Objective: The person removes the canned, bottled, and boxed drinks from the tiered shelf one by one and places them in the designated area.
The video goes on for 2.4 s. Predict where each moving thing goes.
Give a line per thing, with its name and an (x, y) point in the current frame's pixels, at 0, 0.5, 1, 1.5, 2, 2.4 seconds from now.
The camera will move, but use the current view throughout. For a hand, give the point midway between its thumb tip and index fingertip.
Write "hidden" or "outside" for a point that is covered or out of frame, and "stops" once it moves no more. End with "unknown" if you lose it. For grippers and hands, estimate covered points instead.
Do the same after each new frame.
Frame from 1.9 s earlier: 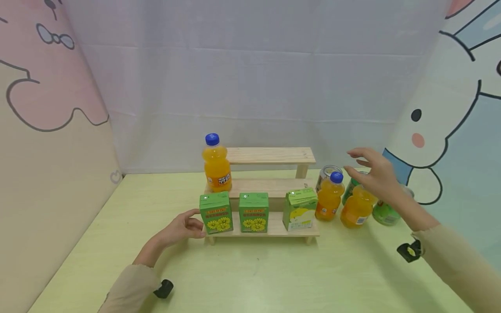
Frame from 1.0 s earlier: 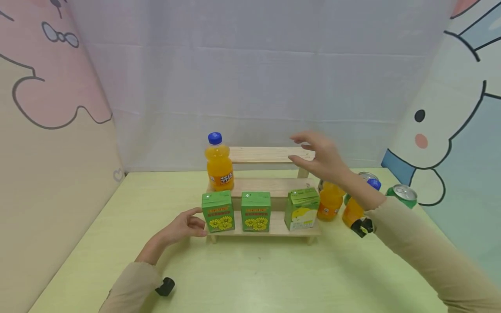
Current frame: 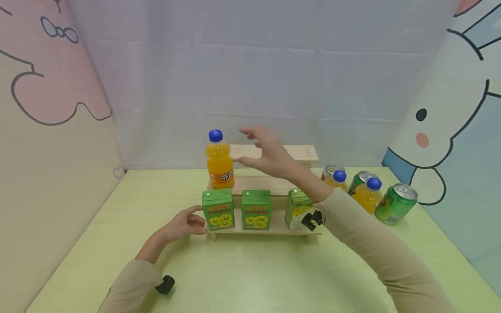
right hand: (237, 146) (224, 143) (215, 142) (211, 144) (212, 144) (217, 144)

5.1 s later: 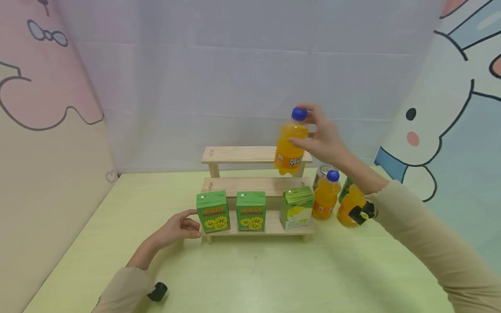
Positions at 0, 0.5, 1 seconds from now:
orange soda bottle with blue cap: (292, 144) (313, 142) (335, 142)
right hand: (293, 123) (315, 121) (337, 121)

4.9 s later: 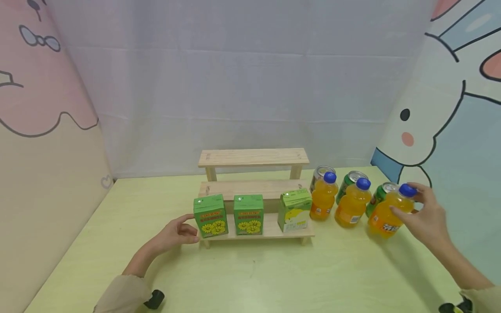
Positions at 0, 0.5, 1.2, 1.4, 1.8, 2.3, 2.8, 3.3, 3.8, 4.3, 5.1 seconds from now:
right hand: (399, 195) (395, 199) (396, 202) (395, 201) (395, 200) (392, 186) (347, 183) (312, 192) (299, 200) stops

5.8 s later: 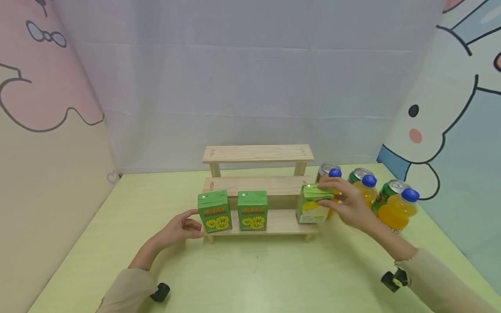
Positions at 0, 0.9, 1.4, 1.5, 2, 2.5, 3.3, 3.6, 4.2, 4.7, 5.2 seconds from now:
light green and yellow drink carton: (315, 204) (331, 205) (337, 209) (338, 210) (338, 215) (337, 220) (335, 224) stops
right hand: (318, 196) (337, 198) (342, 202) (343, 203) (344, 208) (342, 213) (340, 216) (339, 217) (340, 218) (336, 214) (330, 206)

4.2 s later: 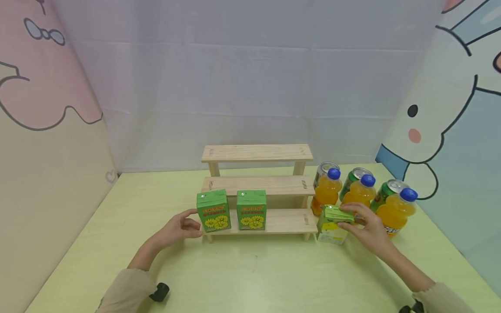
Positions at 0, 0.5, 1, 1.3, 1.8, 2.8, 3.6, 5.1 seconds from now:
right hand: (339, 218) (335, 213) (329, 205) (318, 200) (292, 194) (264, 198) (254, 203) (261, 200)

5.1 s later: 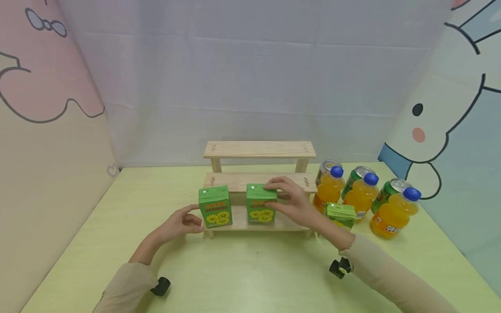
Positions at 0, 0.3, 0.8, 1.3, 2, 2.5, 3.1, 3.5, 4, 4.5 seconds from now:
green chrysanthemum tea carton: (261, 203) (269, 202) (284, 202) (295, 201) (315, 190) (327, 184) (347, 182) (364, 186) (373, 193) (381, 199)
right hand: (264, 197) (271, 197) (286, 197) (299, 196) (321, 184) (333, 178) (356, 175) (375, 178) (386, 188) (394, 193)

